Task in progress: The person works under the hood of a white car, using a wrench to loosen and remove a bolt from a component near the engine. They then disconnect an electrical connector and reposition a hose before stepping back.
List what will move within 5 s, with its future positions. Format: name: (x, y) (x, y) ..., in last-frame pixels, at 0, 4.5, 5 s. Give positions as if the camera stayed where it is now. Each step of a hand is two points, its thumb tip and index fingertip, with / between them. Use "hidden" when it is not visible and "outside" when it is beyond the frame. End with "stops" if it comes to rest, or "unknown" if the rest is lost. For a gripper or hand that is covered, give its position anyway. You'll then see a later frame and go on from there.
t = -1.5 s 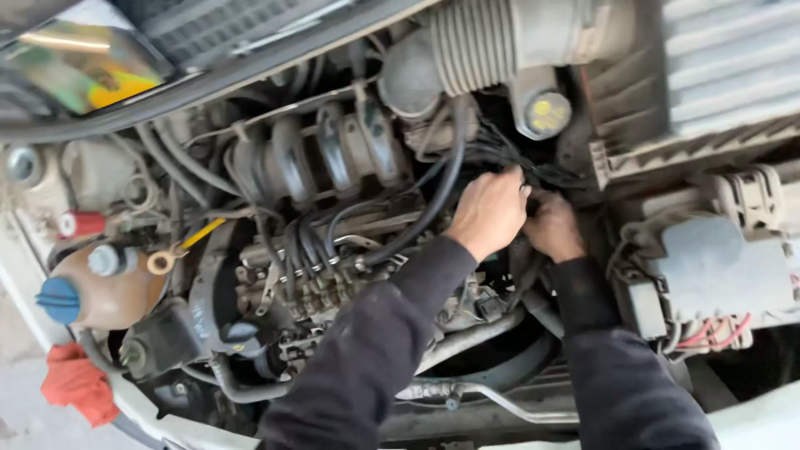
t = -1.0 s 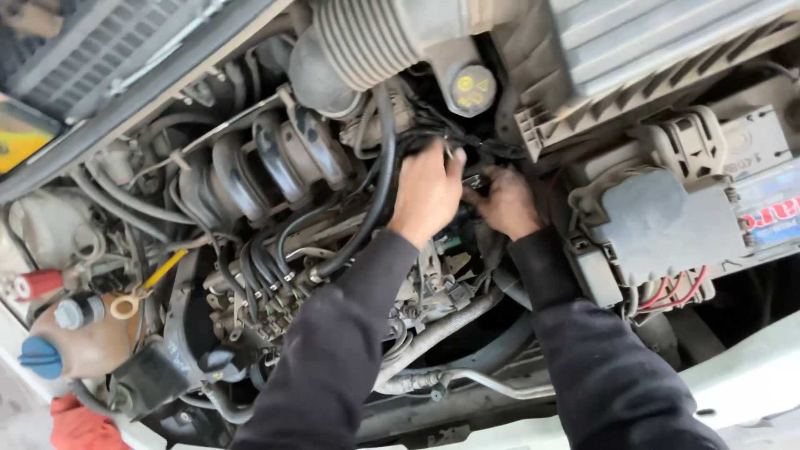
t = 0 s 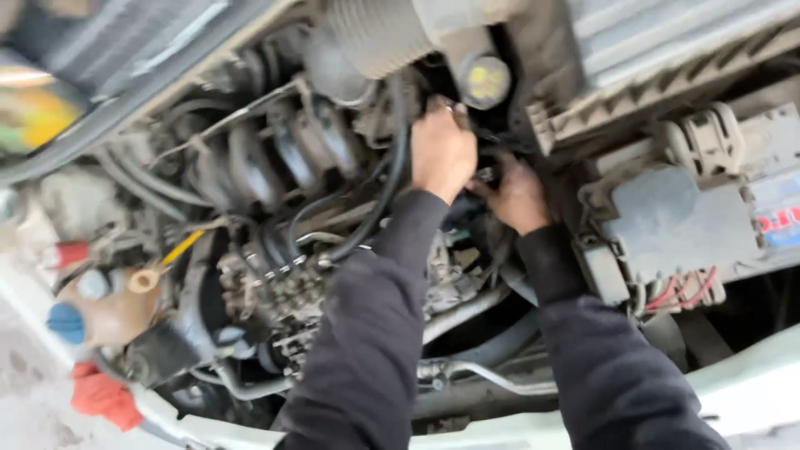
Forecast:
small silver wrench: (465, 144) outside outside
left hand: (466, 115)/(457, 124) outside outside

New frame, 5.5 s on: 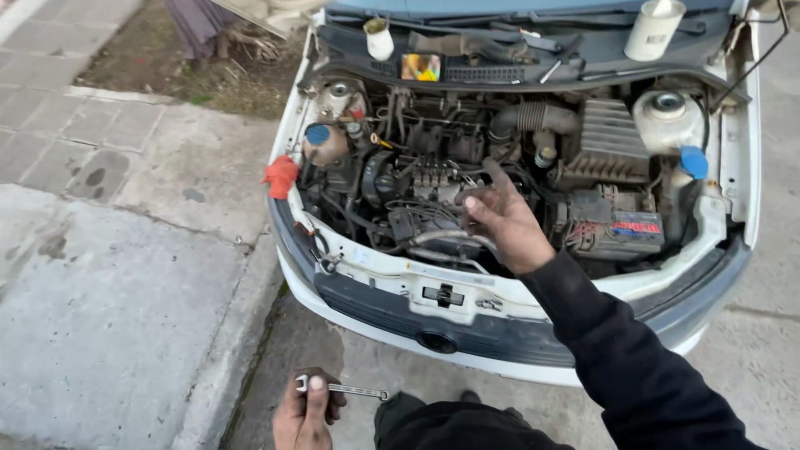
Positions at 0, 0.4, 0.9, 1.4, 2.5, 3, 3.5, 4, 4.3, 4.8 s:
small silver wrench: (341, 389) (352, 388) (422, 291) (483, 266) (529, 192) (527, 195) (519, 187) (518, 194) (533, 199) (523, 196)
left hand: (317, 376)/(330, 381) (333, 376)/(339, 377) (414, 280)/(416, 289) (484, 260)/(482, 263) (534, 188)/(527, 185) (530, 193)/(523, 188) (523, 174)/(517, 174) (520, 180)/(517, 180) (534, 196)/(528, 195) (526, 187)/(522, 187)
right hand: (471, 202)/(493, 164) (463, 296)/(464, 282) (505, 266)/(509, 257) (511, 268)/(521, 264) (519, 207)/(529, 200) (516, 211)/(523, 205) (506, 213)/(519, 206) stops

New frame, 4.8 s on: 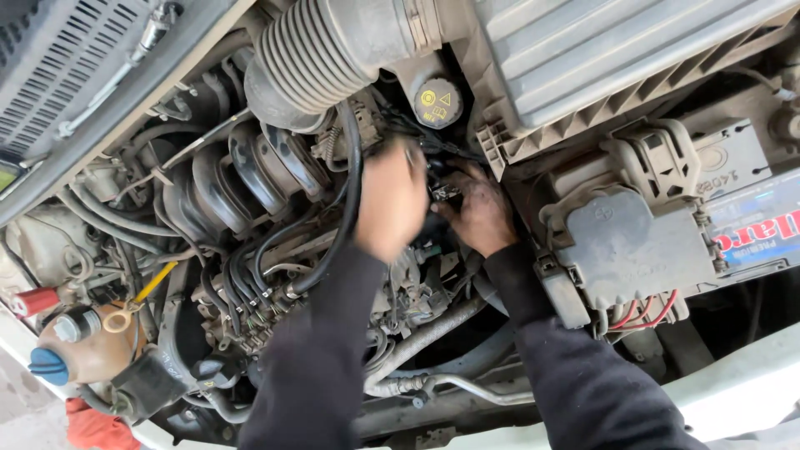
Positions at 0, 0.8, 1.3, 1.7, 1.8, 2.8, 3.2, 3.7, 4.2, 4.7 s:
small silver wrench: (431, 181) hidden hidden hidden hidden (423, 189) (434, 199) (440, 197) (433, 211) (420, 168)
left hand: (426, 157)/(421, 160) (459, 177)/(449, 165) (434, 206)/(419, 194) (431, 149)/(431, 154) (436, 187)/(426, 193) (415, 131)/(409, 135) (424, 159)/(418, 157) (425, 184)/(419, 181) (440, 215)/(430, 204) (409, 134)/(404, 138)
right hand: (442, 205)/(450, 178) (456, 203)/(455, 187) (447, 208)/(444, 198) (447, 216)/(452, 197) (444, 212)/(443, 196) (431, 211)/(444, 183) (440, 215)/(444, 188) (445, 211)/(445, 179) (437, 211)/(437, 190) (427, 209)/(444, 180)

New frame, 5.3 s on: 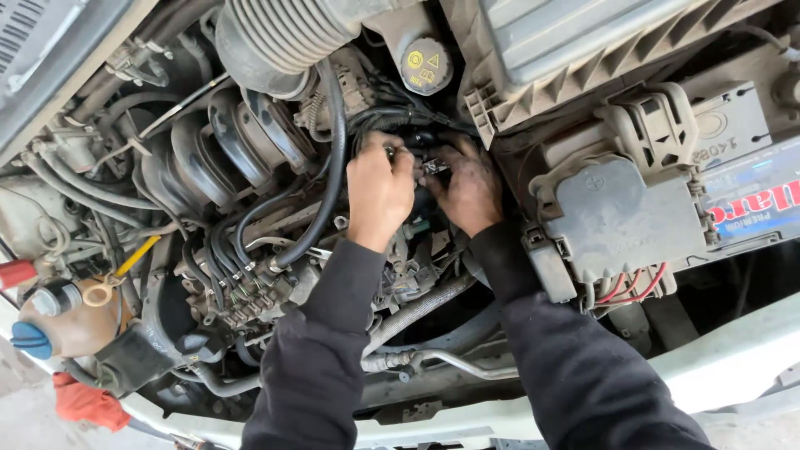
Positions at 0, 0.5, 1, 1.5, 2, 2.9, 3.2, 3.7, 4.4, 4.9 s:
small silver wrench: (415, 161) (424, 161) (423, 170) (429, 165) (425, 152) (421, 154) (434, 165) (427, 164) stops
left hand: (403, 149)/(396, 143) (411, 123)/(404, 118) (423, 173)/(414, 163) (420, 151)/(412, 150) (419, 115)/(405, 113) (413, 120)/(407, 121) (419, 152)/(410, 150) (412, 147)/(405, 141) (415, 149)/(414, 149) (414, 141)/(409, 139)

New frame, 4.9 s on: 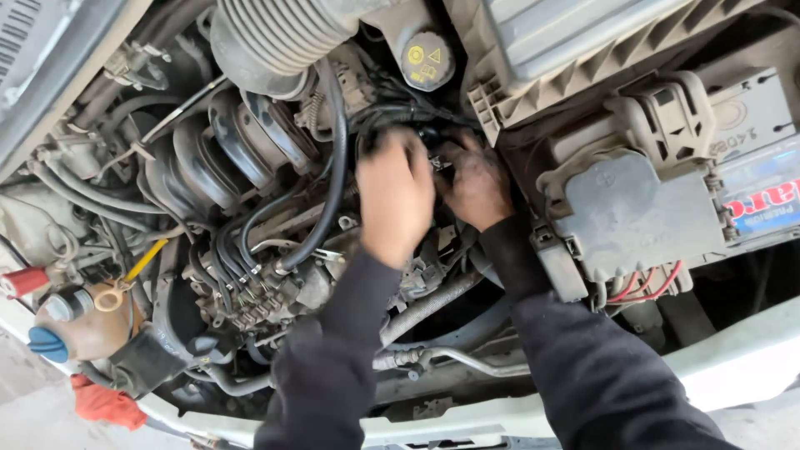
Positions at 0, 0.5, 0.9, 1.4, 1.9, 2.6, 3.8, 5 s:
small silver wrench: (429, 159) (427, 157) (424, 159) (428, 163) (432, 166) (423, 143) (428, 158) (423, 139)
left hand: (413, 140)/(408, 138) (407, 128)/(402, 128) (428, 156)/(419, 152) (431, 155)/(416, 152) (431, 159)/(422, 161) (410, 102)/(394, 90) (427, 153)/(418, 153) (405, 105)/(391, 97)

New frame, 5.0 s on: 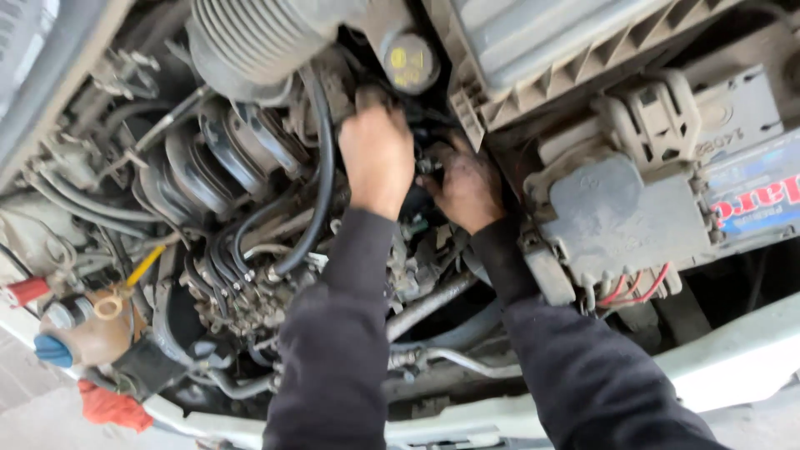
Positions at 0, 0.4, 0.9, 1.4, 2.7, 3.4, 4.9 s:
small silver wrench: (412, 144) (422, 162) (411, 143) (413, 140) (417, 163) (419, 166) (411, 147)
left hand: (393, 110)/(379, 103) (421, 156)/(404, 142) (387, 89)/(386, 110) (402, 107)/(394, 119) (414, 159)/(407, 150) (416, 160)/(410, 151) (397, 118)/(389, 129)

